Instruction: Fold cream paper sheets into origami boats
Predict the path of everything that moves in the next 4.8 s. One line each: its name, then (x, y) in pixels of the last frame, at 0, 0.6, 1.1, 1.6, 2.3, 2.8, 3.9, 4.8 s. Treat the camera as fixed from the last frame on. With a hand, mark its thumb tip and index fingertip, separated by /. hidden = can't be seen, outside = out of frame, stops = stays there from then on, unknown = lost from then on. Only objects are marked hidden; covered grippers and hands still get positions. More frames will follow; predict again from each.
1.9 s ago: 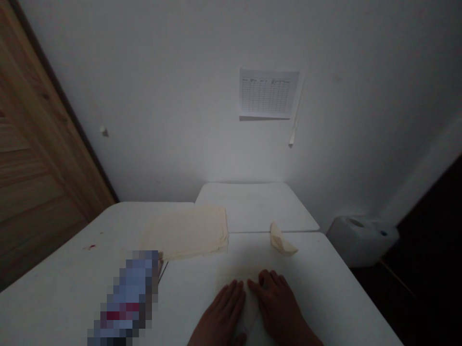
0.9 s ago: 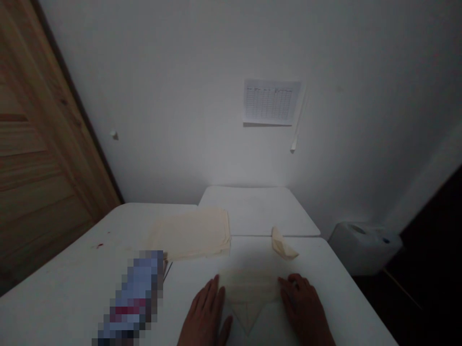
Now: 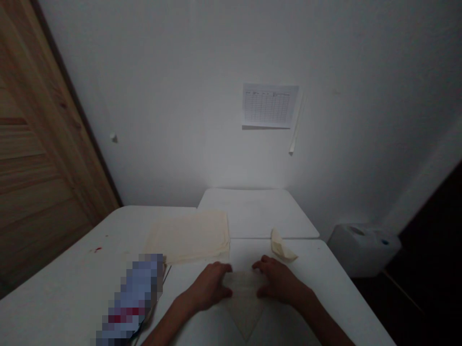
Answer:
folded cream paper sheet: (245, 299) (244, 302) (246, 279) (247, 294) (244, 295) (246, 290) (243, 292) (242, 293)
left hand: (227, 293)/(232, 273) (221, 296)/(227, 297) (229, 289)/(237, 283) (225, 312)/(230, 318) (227, 324)/(226, 316) (228, 294)/(228, 299) (226, 297)/(228, 303) (232, 324)/(245, 313)
right hand: (260, 299)/(253, 271) (262, 294)/(262, 290) (268, 278)/(260, 278) (275, 313)/(267, 319) (273, 303)/(267, 292) (268, 291)/(266, 279) (252, 322)/(243, 309) (251, 322)/(243, 310)

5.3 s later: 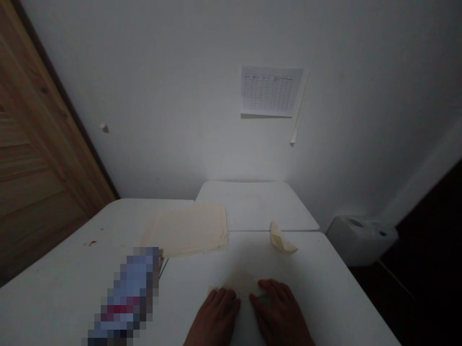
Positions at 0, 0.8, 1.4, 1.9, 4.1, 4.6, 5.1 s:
left hand: (230, 315)/(241, 306) (228, 314)/(242, 304) (223, 284)/(223, 279) (220, 285)/(221, 292) unknown
right hand: (258, 309)/(250, 297) (279, 302)/(269, 288) (249, 297)/(247, 302) (245, 295)/(240, 301) (253, 309)/(239, 299) (252, 311)/(240, 296) (271, 315)/(264, 292)

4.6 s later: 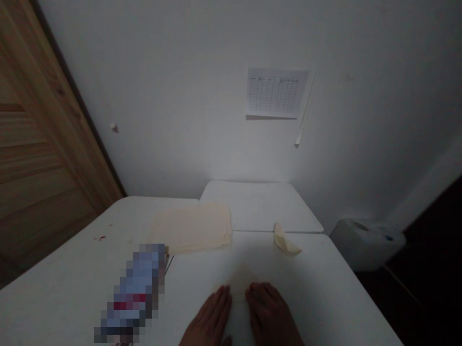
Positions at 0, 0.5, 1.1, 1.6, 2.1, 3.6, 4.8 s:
folded cream paper sheet: (241, 284) (244, 286) (246, 284) (250, 272) (250, 275) (240, 282) (237, 284)
left hand: (221, 329)/(235, 299) (214, 331)/(222, 301) (220, 311)/(222, 288) (228, 282)/(234, 266) (229, 285)/(238, 282) (223, 295)/(230, 297) (218, 296)/(228, 296)
right hand: (256, 310)/(243, 295) (274, 315)/(268, 291) (276, 305)/(274, 281) (268, 283)/(265, 264) (274, 280)/(268, 278) (253, 291)/(245, 290) (250, 297)/(240, 289)

